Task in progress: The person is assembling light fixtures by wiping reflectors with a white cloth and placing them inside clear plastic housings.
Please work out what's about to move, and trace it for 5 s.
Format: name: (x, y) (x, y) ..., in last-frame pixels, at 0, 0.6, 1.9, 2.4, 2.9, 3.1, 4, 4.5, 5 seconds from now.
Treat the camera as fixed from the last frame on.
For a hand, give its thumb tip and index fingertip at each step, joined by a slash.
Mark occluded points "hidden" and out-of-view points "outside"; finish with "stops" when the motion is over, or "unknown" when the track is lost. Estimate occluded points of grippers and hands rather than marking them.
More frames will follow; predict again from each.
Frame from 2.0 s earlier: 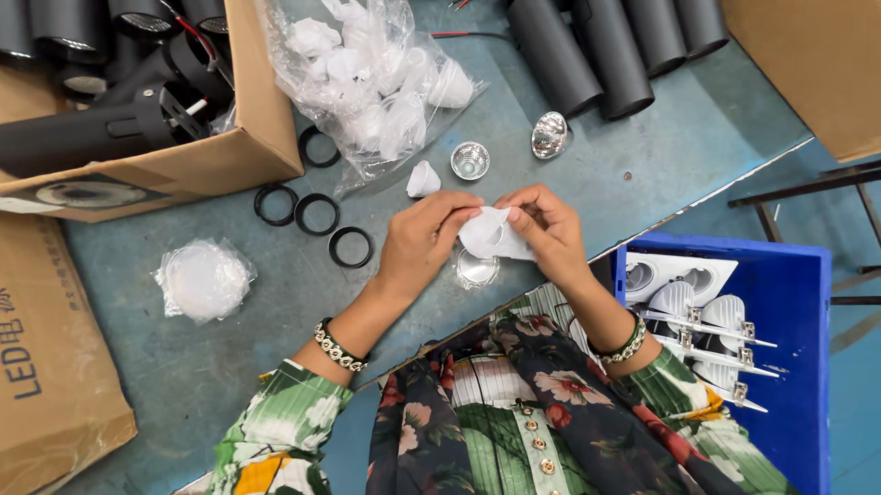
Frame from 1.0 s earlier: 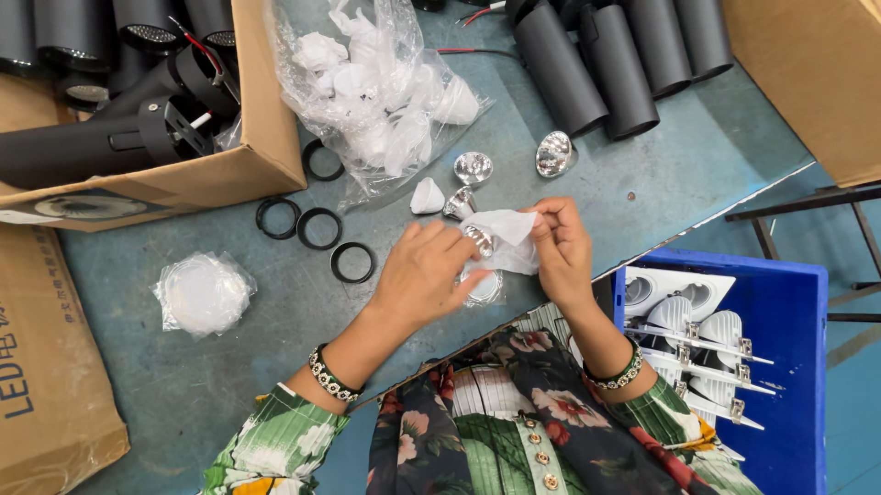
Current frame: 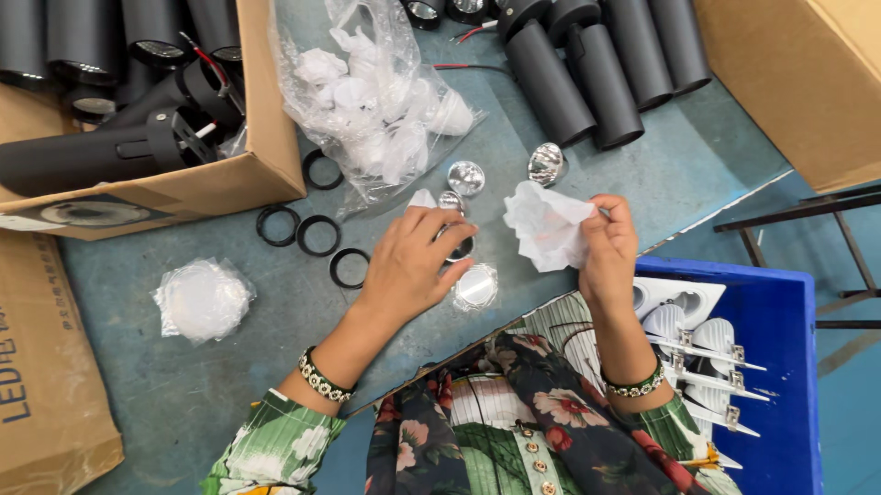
white tissue sheet: (548, 226) (504, 285) (463, 243) (478, 242) (498, 251) (499, 252) (468, 251) (472, 257) (465, 252)
silver reflector cup: (546, 164) (546, 164) (494, 244) (496, 246) (475, 255) (475, 256) (466, 255) (461, 245) hidden
silver reflector cup: (456, 243) (440, 223) stops
left hand: (469, 265)/(471, 230) (478, 271)/(495, 259) (441, 219)/(480, 220) (472, 239)/(482, 216) (466, 237)/(473, 215) (463, 243)/(473, 219) (468, 244)/(466, 228) (463, 234)/(461, 223) (470, 242)/(460, 231)
right hand: (587, 213)/(587, 203) (522, 238)/(517, 233) (481, 269)/(496, 213) (475, 268)/(507, 198) (541, 214)/(517, 200) (516, 230)/(513, 223) (482, 256)/(494, 233) (509, 265)/(491, 265) (483, 268)/(479, 258)

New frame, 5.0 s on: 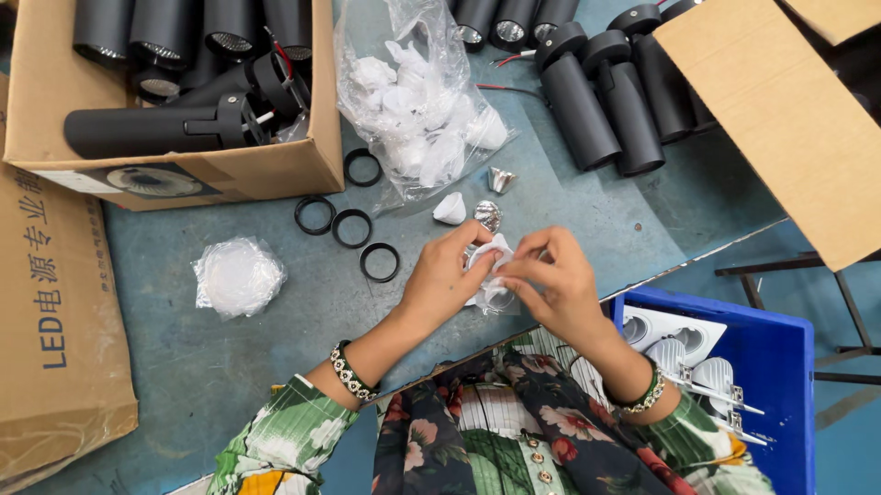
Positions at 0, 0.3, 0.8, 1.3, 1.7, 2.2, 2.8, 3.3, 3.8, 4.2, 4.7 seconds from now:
white tissue sheet: (491, 263) (508, 270) (504, 270) (499, 265) (500, 259) (518, 255) (498, 267) (500, 261) (516, 254) (507, 255) (507, 257)
left hand: (498, 253)/(489, 242) (512, 271)/(506, 252) (501, 260)/(504, 237) (488, 249)/(501, 232) (489, 253)/(506, 237) (512, 275)/(519, 239) (497, 265)/(519, 247) (490, 256)/(510, 239) (484, 244)/(500, 235) (484, 243)/(484, 231) (487, 248)/(495, 236)
right hand: (507, 280)/(505, 270) (513, 271)/(523, 247) (510, 258)/(511, 231) (517, 292)/(509, 290) (509, 275)/(514, 267) (522, 259)/(540, 242) (511, 267)/(508, 259) (505, 274)/(516, 242) (508, 277)/(525, 238) (501, 277)/(515, 238) (502, 275)/(511, 237)

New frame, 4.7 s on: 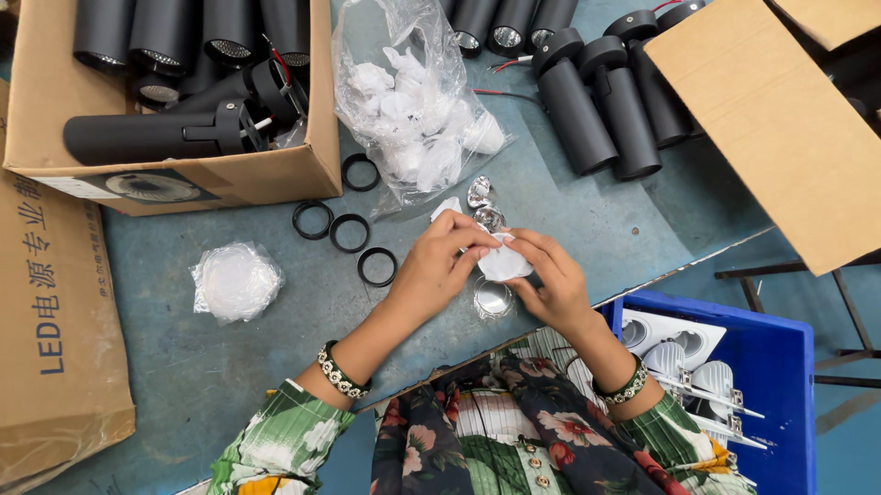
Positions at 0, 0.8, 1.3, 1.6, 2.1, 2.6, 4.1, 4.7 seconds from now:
white tissue sheet: (504, 260) (506, 258) (493, 265) (489, 262) (378, 59) (399, 25) hidden hidden
white tissue wrapper: (446, 208) (446, 208) (446, 208) (446, 208) (446, 208) (446, 208) (517, 254) (514, 249)
left hand: (484, 251)/(492, 239) (489, 261)/(507, 237) (488, 265)/(502, 245) (487, 265)/(501, 243) (369, 61)/(380, 37) (388, 27)/(392, 9) (516, 277)/(518, 259) (515, 272)/(513, 249)
right hand: (499, 277)/(508, 239) (502, 276)/(512, 244) (515, 280)/(511, 239) (506, 277)/(502, 265) (561, 240)/(573, 205) (543, 237)/(551, 209) (524, 264)/(509, 232) (518, 261)/(507, 230)

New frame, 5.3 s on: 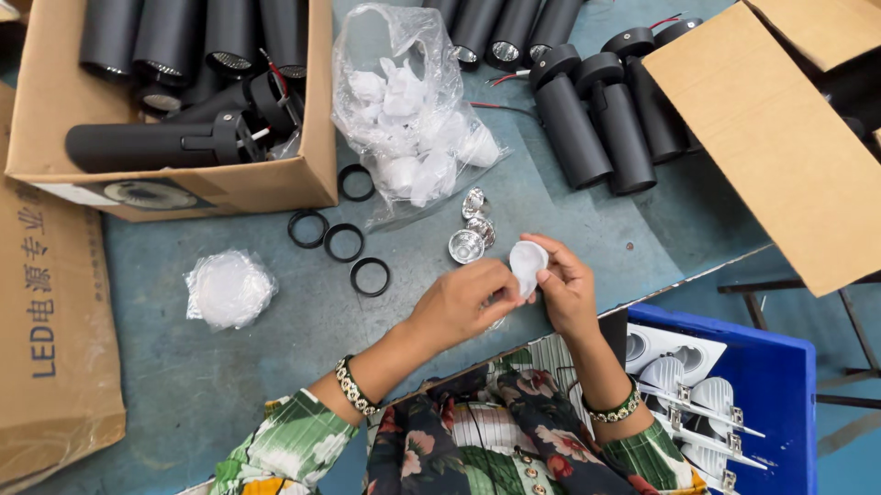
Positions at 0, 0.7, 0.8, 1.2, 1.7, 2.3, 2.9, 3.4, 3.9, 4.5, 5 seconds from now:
white tissue wrapper: (527, 265) (529, 273) (525, 272) (519, 284) (516, 277) (510, 274) (514, 270) (528, 268) (417, 83) hidden hidden
silver reflector cup: (529, 260) (536, 270) (536, 270) (536, 269) (536, 268) (548, 269) (555, 263) (562, 259) (574, 245) (561, 258) (560, 255)
left hand: (521, 302)/(509, 287) (503, 272)/(502, 267) (492, 255)/(492, 257) (514, 291)/(499, 247) (506, 274)/(504, 262) (490, 265)/(499, 266) (490, 265)/(500, 269) (515, 286)/(517, 270) (380, 113)/(397, 105) (396, 79)/(405, 67) (396, 88)/(403, 82)
right hand: (541, 269)/(529, 239) (542, 286)/(533, 250) (540, 285)/(533, 254) (538, 275)/(527, 262) (563, 272)/(561, 238) (544, 287)/(540, 252) (550, 281)/(547, 240) (564, 275)/(560, 240) (593, 252)/(573, 230) (573, 264)/(554, 237) (578, 263)/(558, 235)

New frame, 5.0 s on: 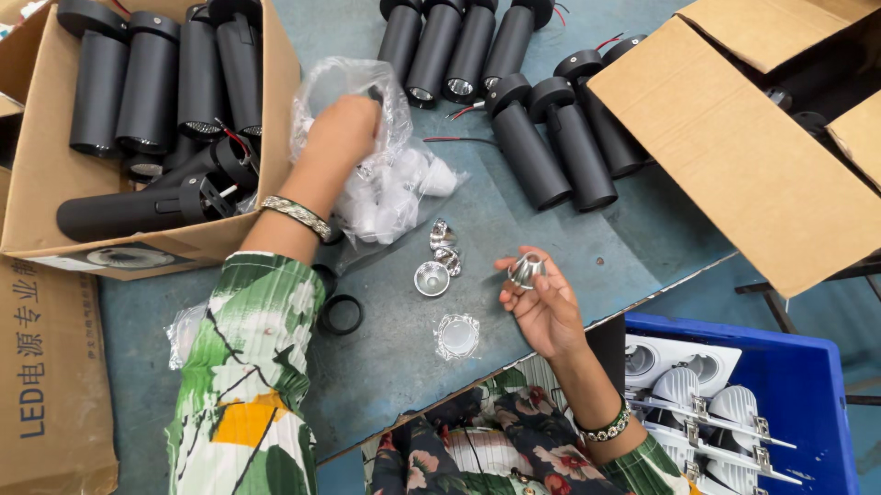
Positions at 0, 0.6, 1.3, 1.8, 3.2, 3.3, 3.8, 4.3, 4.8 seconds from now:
silver reflector cup: (524, 271) (504, 267) (495, 269) (496, 271) (475, 323) (471, 330) (474, 334) stops
clear round lens: hidden hidden (462, 332) (465, 333) (475, 322) (472, 329) (475, 333) stops
left hand: (365, 135)/(371, 128) (414, 197)/(421, 188) (464, 344)/(449, 312) (469, 337)/(463, 319) (467, 337)/(469, 299) (468, 340)/(471, 301) (473, 355)/(473, 312) (479, 356)/(476, 318) (471, 341)/(473, 302)
right hand: (542, 276)/(524, 252) (494, 289)/(516, 241) (486, 297)/(502, 247) (496, 353)/(509, 318) (486, 346)/(486, 303) (484, 352)/(488, 306) (494, 353)/(494, 320) (492, 352)/(486, 319) (493, 344)/(484, 317)

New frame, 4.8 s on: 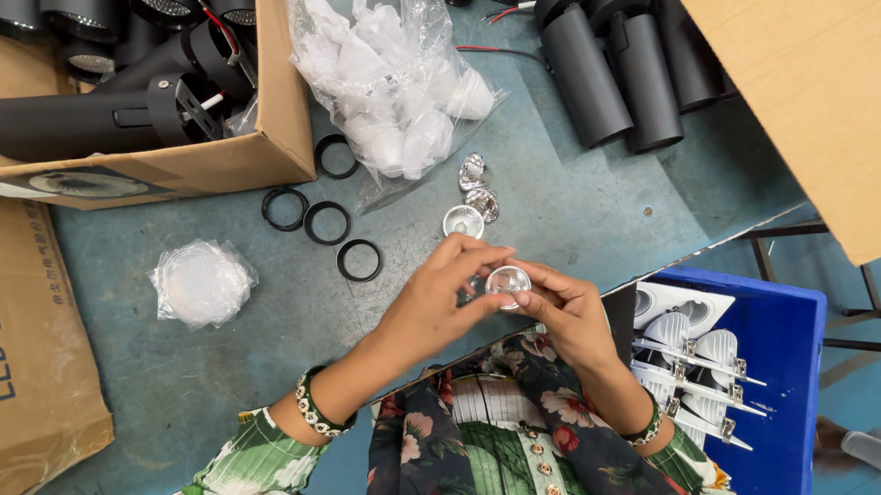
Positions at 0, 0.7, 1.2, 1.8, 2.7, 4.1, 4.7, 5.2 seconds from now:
silver reflector cup: (508, 286) (511, 281) (506, 273) (501, 277) (503, 273) (550, 211) stops
clear round lens: (508, 286) (511, 281) (506, 273) (501, 277) (503, 273) (550, 211) stops
clear plastic lens wrapper: (485, 285) (485, 285) (485, 285) (485, 285) (485, 285) (463, 297) (454, 352) hidden
left hand: (505, 301)/(508, 254) (496, 280)/(501, 263) (501, 283)/(499, 258) (497, 286)/(493, 264) (496, 286)/(493, 259) (472, 313)/(465, 262) (459, 277)/(449, 268) (481, 333)/(470, 302)
right hand: (517, 296)/(507, 263) (520, 289)/(514, 259) (516, 278)/(511, 255) (519, 273)/(506, 254) (510, 287)/(513, 251) (481, 316)/(491, 276) (478, 316)/(487, 274) (505, 300)/(507, 272)

